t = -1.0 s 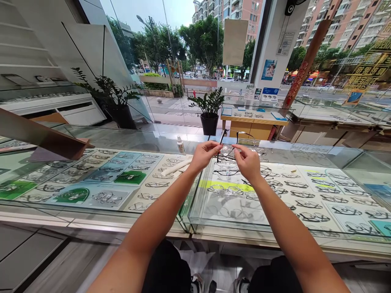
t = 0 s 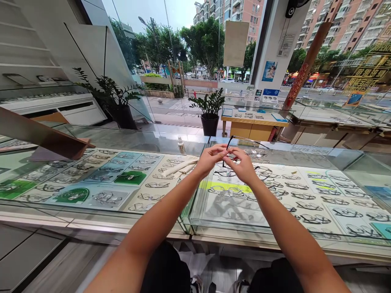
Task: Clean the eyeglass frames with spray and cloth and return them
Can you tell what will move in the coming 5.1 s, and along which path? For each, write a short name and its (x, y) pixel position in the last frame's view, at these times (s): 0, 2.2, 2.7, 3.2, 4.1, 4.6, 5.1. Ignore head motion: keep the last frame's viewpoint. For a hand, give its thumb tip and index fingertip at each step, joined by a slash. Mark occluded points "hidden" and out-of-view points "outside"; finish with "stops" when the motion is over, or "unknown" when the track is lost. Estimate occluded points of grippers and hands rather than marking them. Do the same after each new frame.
black half-rim eyeglasses: (229, 151) (226, 156) (235, 151) (236, 148) (239, 148) stops
small white spray bottle: (181, 146) (209, 152) (212, 154) (216, 157) (177, 145) stops
cream cleaning cloth: (180, 168) (180, 168) (180, 168) (180, 168) (180, 168) (180, 168) (188, 164)
left hand: (228, 152)/(227, 153) (217, 144)/(212, 160) unknown
right hand: (224, 158)/(223, 154) (224, 160)/(219, 165) (230, 152)/(227, 156) (232, 150)/(228, 153) (234, 149)/(231, 152) stops

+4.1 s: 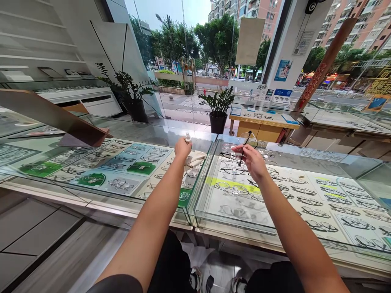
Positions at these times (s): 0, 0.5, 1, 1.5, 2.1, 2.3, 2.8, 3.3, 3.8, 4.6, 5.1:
black half-rim eyeglasses: (247, 146) (248, 145) (249, 144) (248, 144) (247, 144) (247, 144) (246, 142) (246, 144) (244, 144) (240, 150) (237, 154)
cream cleaning cloth: (193, 162) (193, 162) (198, 157) (217, 148) (228, 153) (232, 155) (242, 159) (238, 157) (235, 157) (227, 151) (228, 151)
left hand: (191, 145)/(189, 142) (200, 141)/(200, 136) (204, 149)/(198, 151) (218, 134)/(217, 140) (231, 145)/(235, 146) (235, 151)/(239, 148) (241, 154)/(243, 154) (237, 146)/(239, 154) (238, 147)/(240, 151) (226, 137)/(230, 148) (235, 148)/(232, 148)
right hand: (242, 147)/(239, 150) (243, 147)/(239, 149) (244, 146)/(239, 149) (244, 146)/(238, 148) (245, 146)/(240, 148) (243, 147)/(238, 147) (242, 147)/(237, 147) (241, 147)/(235, 147) (239, 148)/(237, 149) (242, 147)/(239, 149) (233, 155)/(233, 159)

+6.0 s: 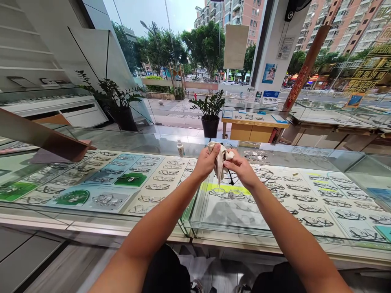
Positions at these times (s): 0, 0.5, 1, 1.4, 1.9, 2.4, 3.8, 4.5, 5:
black half-rim eyeglasses: (227, 163) (225, 162) (243, 146) (248, 143) (248, 143) (230, 152) (240, 107) (244, 106) (243, 107)
cream cleaning cloth: (220, 160) (219, 160) (197, 154) (192, 168) (190, 173) (173, 152) (173, 152) (173, 152) hidden
left hand: (221, 145)/(221, 156) (220, 144)/(220, 154) (197, 135)/(200, 145) (197, 159)/(195, 156) (202, 164)/(195, 158) (234, 162)/(228, 138) (233, 113)/(218, 96) (234, 115)/(221, 99) (235, 115)/(220, 102)
right hand: (225, 162)/(223, 165) (223, 162)/(221, 164) (242, 147)/(240, 152) (247, 145)/(245, 149) (248, 145)/(246, 150) (242, 157)/(242, 163) (255, 120)/(263, 105) (257, 118)/(266, 101) (258, 116)/(264, 101)

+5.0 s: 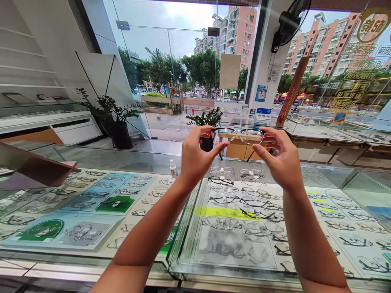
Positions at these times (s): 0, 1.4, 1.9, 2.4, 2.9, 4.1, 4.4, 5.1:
right hand: (253, 145)/(258, 130) (251, 144)/(257, 129) (250, 145)/(254, 131) (250, 145)/(253, 134) (248, 147)/(251, 134) (254, 141)/(256, 129) (262, 136)/(257, 133) (263, 136)/(255, 136)

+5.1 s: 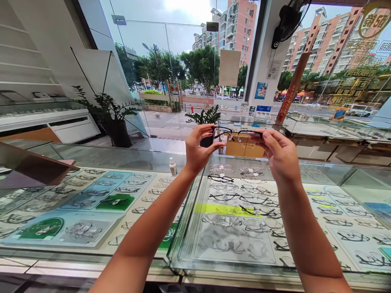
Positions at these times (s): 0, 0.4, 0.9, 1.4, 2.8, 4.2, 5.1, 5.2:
black half-rim eyeglasses: (236, 135) (239, 140) (233, 148) (235, 153) (234, 187) (221, 206) stops
black full-rim eyeglasses: (224, 196) (224, 196) (224, 196) (224, 196) (224, 196) (227, 194) (235, 145) (232, 143)
left hand: (225, 144)/(214, 127) (230, 149)/(220, 130) (234, 158)/(230, 135) (230, 159)/(230, 132) (228, 189)/(227, 188) (223, 195)/(225, 193) (235, 147)/(231, 150) (234, 145)/(229, 148)
right hand: (263, 133)/(255, 133) (258, 138)/(253, 134) (241, 151)/(243, 153) (238, 155)/(237, 155) (251, 151)/(250, 154) (249, 155)/(252, 160) (236, 153)/(236, 157) (235, 153)/(234, 156)

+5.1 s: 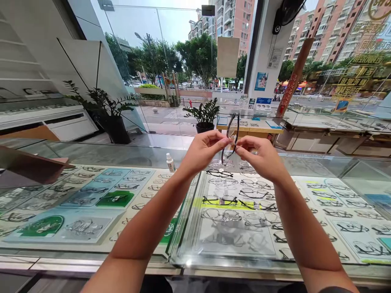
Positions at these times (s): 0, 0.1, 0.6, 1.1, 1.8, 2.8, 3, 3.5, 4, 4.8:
black full-rim eyeglasses: (232, 138) (229, 137) (229, 135) (222, 135) (223, 137) (212, 132) (214, 132) (228, 140) (240, 140) (248, 161)
left hand: (232, 140)/(228, 144) (231, 139)/(227, 143) (230, 136)/(223, 140) (224, 135)/(217, 140) (227, 138)/(219, 141) (214, 125)/(208, 129) (220, 128)/(214, 133) (233, 140)/(225, 145) (200, 128)/(202, 126) (175, 163)/(163, 155)
right hand: (234, 148)/(234, 151) (233, 148)/(232, 151) (234, 146)/(237, 149) (252, 137)/(251, 139) (246, 142)/(238, 134) (240, 149)/(240, 153) (235, 148)/(234, 143) (226, 148)/(222, 144) (234, 145)/(230, 146) (244, 162)/(241, 160)

